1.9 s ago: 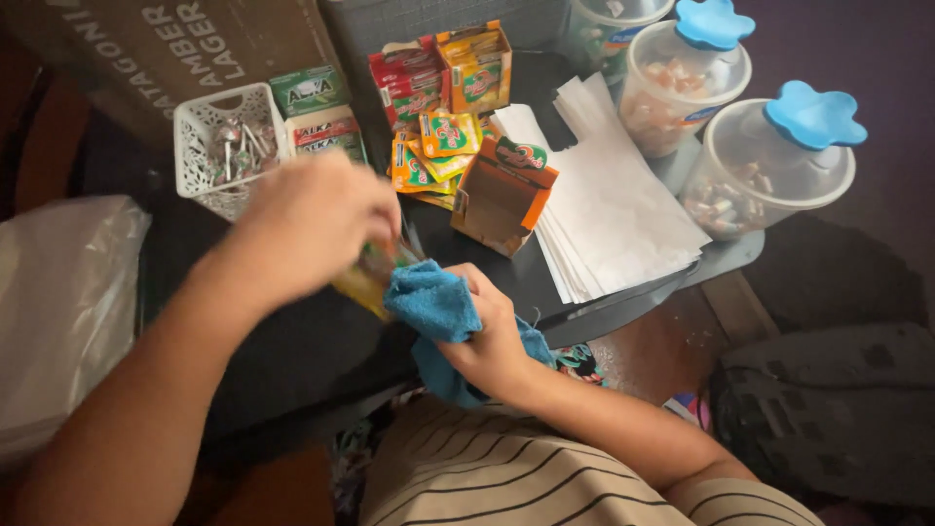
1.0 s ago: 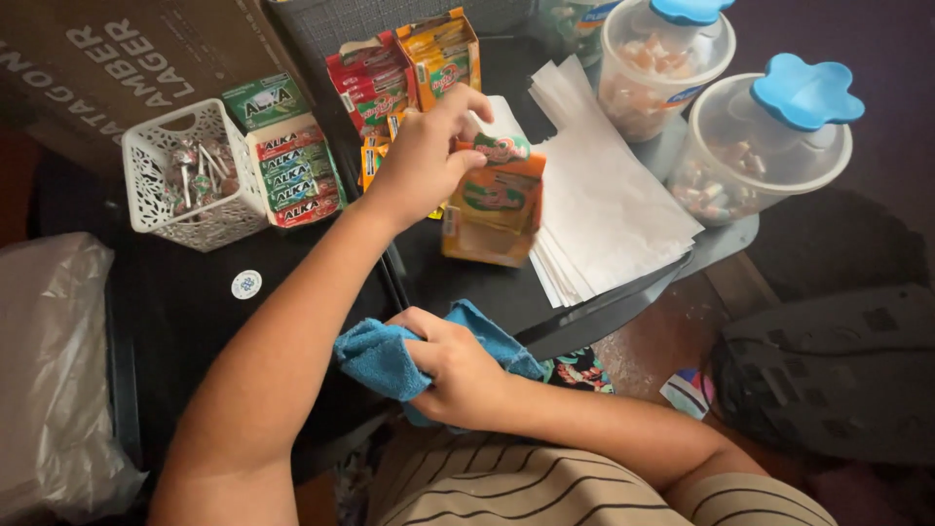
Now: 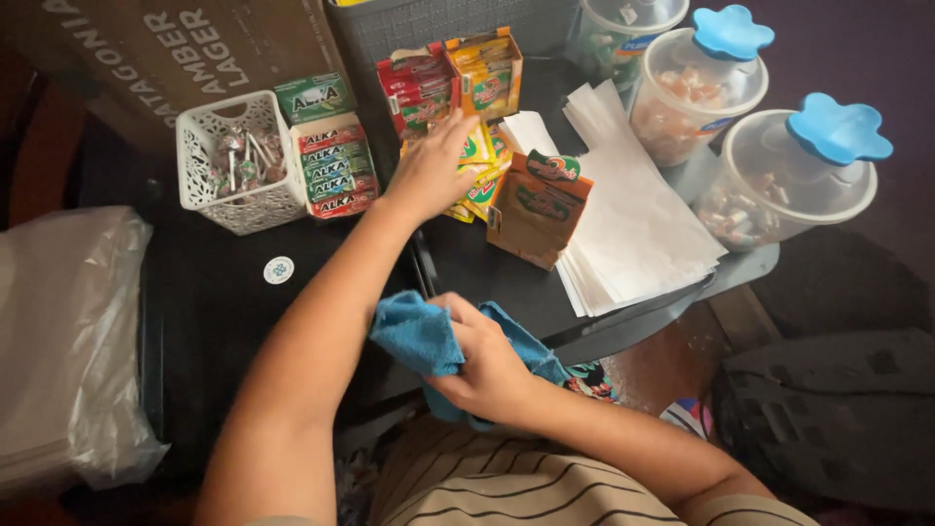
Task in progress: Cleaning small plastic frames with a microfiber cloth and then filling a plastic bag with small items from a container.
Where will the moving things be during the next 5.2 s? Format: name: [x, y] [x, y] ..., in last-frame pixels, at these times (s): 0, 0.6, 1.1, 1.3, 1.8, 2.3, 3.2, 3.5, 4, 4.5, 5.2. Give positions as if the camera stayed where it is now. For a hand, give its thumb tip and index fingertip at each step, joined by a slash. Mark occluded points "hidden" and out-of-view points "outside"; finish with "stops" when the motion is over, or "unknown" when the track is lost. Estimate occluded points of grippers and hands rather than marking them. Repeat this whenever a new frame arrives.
blue microfiber cloth: [427, 339] [462, 328] [427, 284] [437, 311] [449, 334] [399, 294] [423, 322] [459, 367] [461, 371] [454, 354] [446, 339]
yellow-orange drink sachet: [470, 143] [391, 135] [390, 297] [380, 265] [366, 296] [385, 320] [352, 304] [404, 322] [391, 313] [451, 219] [556, 202]
left hand: [471, 174]/[478, 121] [376, 126]/[392, 128] [396, 341]/[424, 314] [337, 348]/[362, 249] [367, 303]/[340, 278] [344, 348]/[407, 305] [321, 303]/[302, 289] [400, 323]/[399, 272] [383, 306]/[372, 317] [435, 184]/[433, 183] [552, 200]/[562, 163]
right hand: [418, 357]/[425, 354] [459, 304]/[437, 257] [419, 317]/[396, 225] [394, 351]/[376, 289] [420, 276]/[424, 269] [391, 321]/[367, 237] [377, 365]/[363, 314] [410, 324]/[418, 334] [413, 327]/[422, 326] [420, 336]/[440, 345] [417, 333]/[440, 337]

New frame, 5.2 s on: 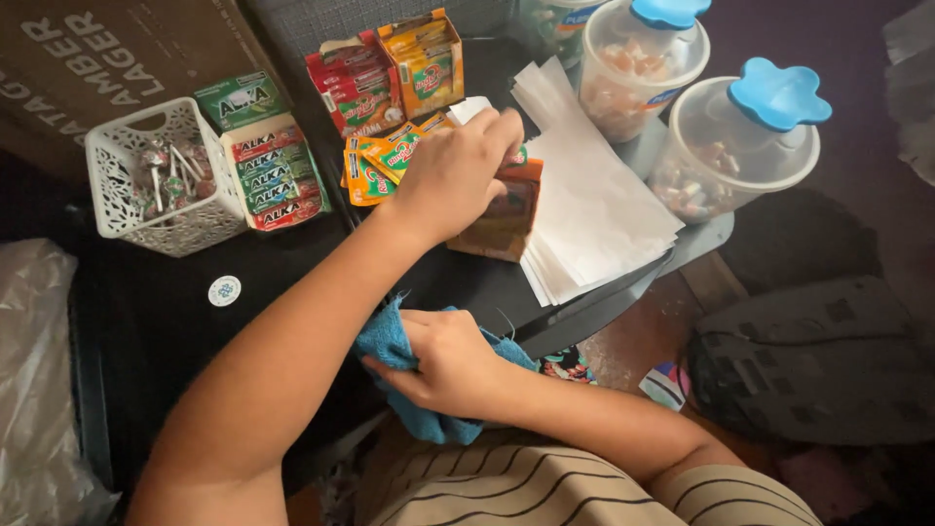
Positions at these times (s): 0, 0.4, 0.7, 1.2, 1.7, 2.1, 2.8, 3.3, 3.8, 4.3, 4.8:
blue microfiber cloth: [397, 358] [395, 366] [397, 373] [422, 323] [441, 428] [399, 357] [337, 363] [408, 403] [392, 384] [403, 372] [356, 300]
yellow-orange drink sachet: hidden hidden [369, 152] [292, 229] [384, 289] [296, 316] [294, 310] [467, 171] [486, 211] stops
yellow-orange drink sachet: hidden hidden hidden hidden hidden hidden hidden hidden [395, 191] [367, 169] [355, 336]
left hand: [501, 195]/[504, 156] [398, 128]/[440, 97] [416, 184]/[416, 150] [296, 271]/[313, 243] [396, 373]/[362, 294] [243, 362]/[218, 312] [288, 370]/[324, 314] [464, 177]/[462, 160] [409, 154]/[423, 123] [389, 189]/[392, 160] [333, 351]/[350, 314]
right hand: [364, 356]/[391, 356] [368, 348]/[389, 359] [368, 349]/[389, 355] [453, 246]/[421, 243] [402, 327]/[383, 281] [401, 260]/[395, 288] [324, 415]/[292, 323] [362, 361]/[365, 324] [365, 363]/[366, 335] [378, 330]/[367, 319] [370, 338]/[338, 276]

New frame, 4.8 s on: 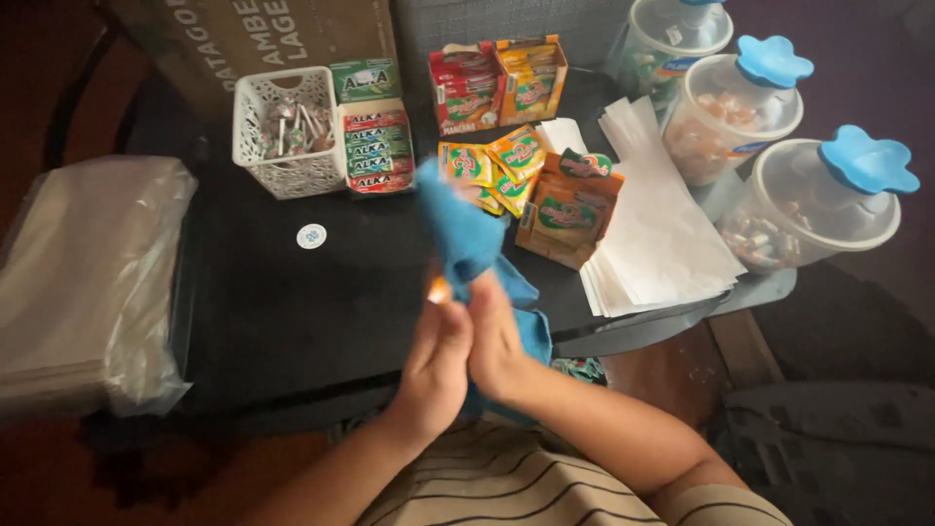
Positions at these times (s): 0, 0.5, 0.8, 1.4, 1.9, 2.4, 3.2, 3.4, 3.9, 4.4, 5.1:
blue microfiber cloth: [467, 245] [471, 330] [479, 338] [455, 243] [486, 309] [473, 383] [447, 346] [460, 346] [455, 339] [474, 296] [486, 339]
yellow-orange drink sachet: [438, 289] [428, 276] [428, 278] [425, 265] [443, 258] [463, 271] [590, 161] [596, 188] [576, 209] stops
yellow-orange drink sachet: hidden [464, 162] [464, 162] [464, 162] [464, 162] [464, 162] [464, 162] [464, 162] [486, 163] [440, 125] [441, 253]
left hand: [423, 294]/[437, 270] [431, 283]/[383, 227] [406, 276]/[407, 259] [439, 273]/[428, 233] [452, 287]/[419, 245] [463, 247]/[445, 200] [581, 154]/[591, 138] [583, 176]/[600, 155] [482, 190]/[503, 120] [438, 158]/[446, 118] [448, 274]/[409, 213]
right hand: [474, 278]/[455, 223] [443, 273]/[443, 266] [488, 237]/[487, 254] [440, 281]/[429, 212] [521, 221]/[507, 211] [444, 305]/[438, 279] [450, 296]/[448, 300] [451, 295]/[452, 300] [443, 286]/[456, 302] [529, 215]/[500, 223] [463, 247]/[455, 244]

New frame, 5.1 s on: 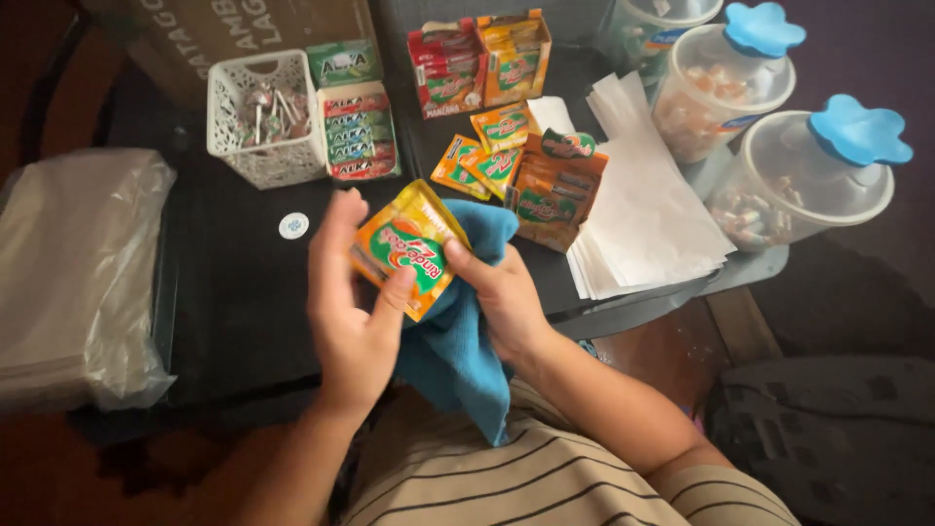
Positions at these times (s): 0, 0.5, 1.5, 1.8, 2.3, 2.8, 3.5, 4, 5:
blue microfiber cloth: [460, 336] [450, 291] [432, 350] [444, 356] [441, 362] [443, 365] [440, 374] [438, 375] [431, 321]
yellow-orange drink sachet: [411, 250] [395, 243] [538, 148] [560, 185] [563, 195] [568, 194] hidden hidden [547, 199]
yellow-orange drink sachet: hidden [459, 170] [459, 170] [459, 170] [459, 170] [459, 170] [459, 170] [459, 170] [460, 129]
left hand: [416, 271]/[374, 210] [405, 269]/[395, 210] [519, 157]/[522, 131] [536, 181]/[550, 153] [539, 208]/[547, 175] [539, 181]/[550, 182] [545, 241]/[544, 238] [556, 240]/[554, 229] [448, 136]/[466, 125]
right hand: [433, 243]/[427, 240] [453, 316]/[458, 294] [428, 297]/[406, 248] [413, 298]/[403, 245] [418, 301]/[401, 258] [418, 302]/[398, 269] [403, 328]/[397, 290] [399, 330]/[393, 297] [464, 256]/[453, 274]

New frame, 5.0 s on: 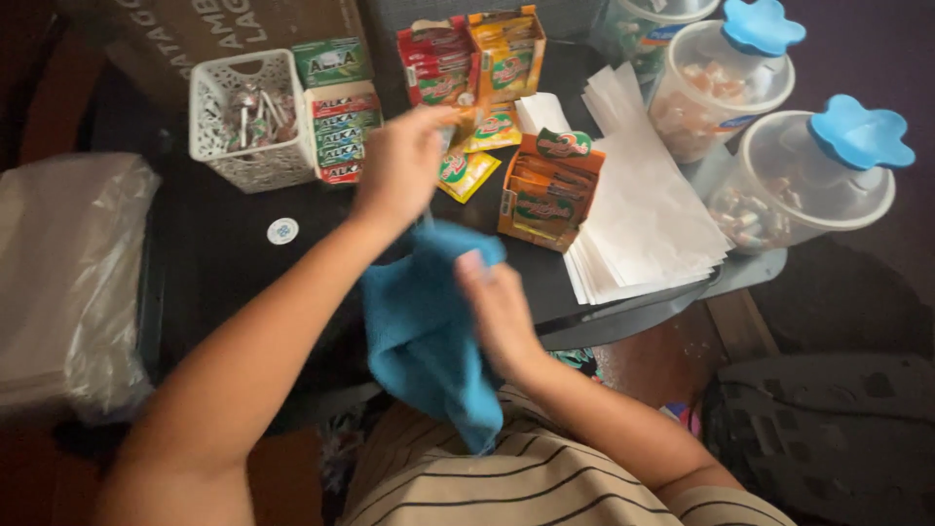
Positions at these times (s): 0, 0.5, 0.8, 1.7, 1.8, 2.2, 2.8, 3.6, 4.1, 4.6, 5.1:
blue microfiber cloth: [427, 329] [491, 356] [493, 343] [469, 328] [473, 321] [430, 380] [439, 370] [446, 370] stops
yellow-orange drink sachet: [456, 129] [495, 229] [461, 230] [446, 260] [463, 257] [376, 248] [534, 162] [569, 173] [562, 200] [561, 203] [549, 202]
left hand: [443, 136]/[462, 125] [499, 280]/[517, 229] [477, 306]/[508, 252] [444, 264]/[393, 209] [447, 276]/[423, 214] [401, 274]/[423, 232] [537, 186]/[527, 172] [559, 166]/[569, 151] [546, 209]/[558, 181] [538, 206]/[552, 183] [546, 203]/[562, 155]
right hand: [460, 262]/[449, 279] [524, 204]/[493, 155] [531, 194]/[485, 146] [518, 227]/[486, 197] [511, 225]/[474, 185] [397, 350]/[371, 233] [406, 314]/[416, 256] [407, 319]/[415, 260] [411, 317]/[420, 269] [411, 312]/[416, 275] [412, 309]/[418, 282]

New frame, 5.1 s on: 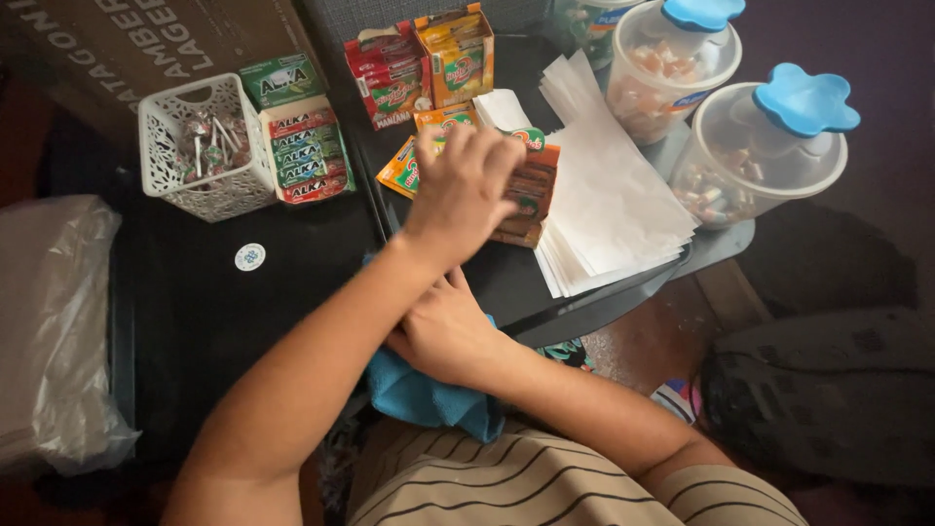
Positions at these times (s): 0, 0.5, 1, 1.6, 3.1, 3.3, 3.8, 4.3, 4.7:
blue microfiber cloth: [421, 386] [419, 385] [404, 345] [396, 423] [398, 421] [393, 419] [406, 395] [418, 395] [423, 392]
yellow-orange drink sachet: [402, 169] [431, 165] [342, 161] hidden [364, 237] [328, 236] [320, 268] [471, 183] [516, 166]
left hand: [503, 202]/[510, 153] [432, 198]/[432, 127] [333, 175]/[346, 157] [295, 291]/[338, 257] [247, 301]/[330, 225] [229, 318]/[320, 235] [343, 281]/[322, 230] [448, 194]/[452, 145] [479, 159]/[512, 138]
right hand: [378, 324]/[382, 296] [377, 332]/[380, 287] [414, 274]/[417, 266] [318, 368]/[311, 230] [352, 331]/[351, 252] [332, 400]/[306, 275] [359, 336]/[343, 250] [365, 332]/[371, 300] [374, 333]/[368, 296]

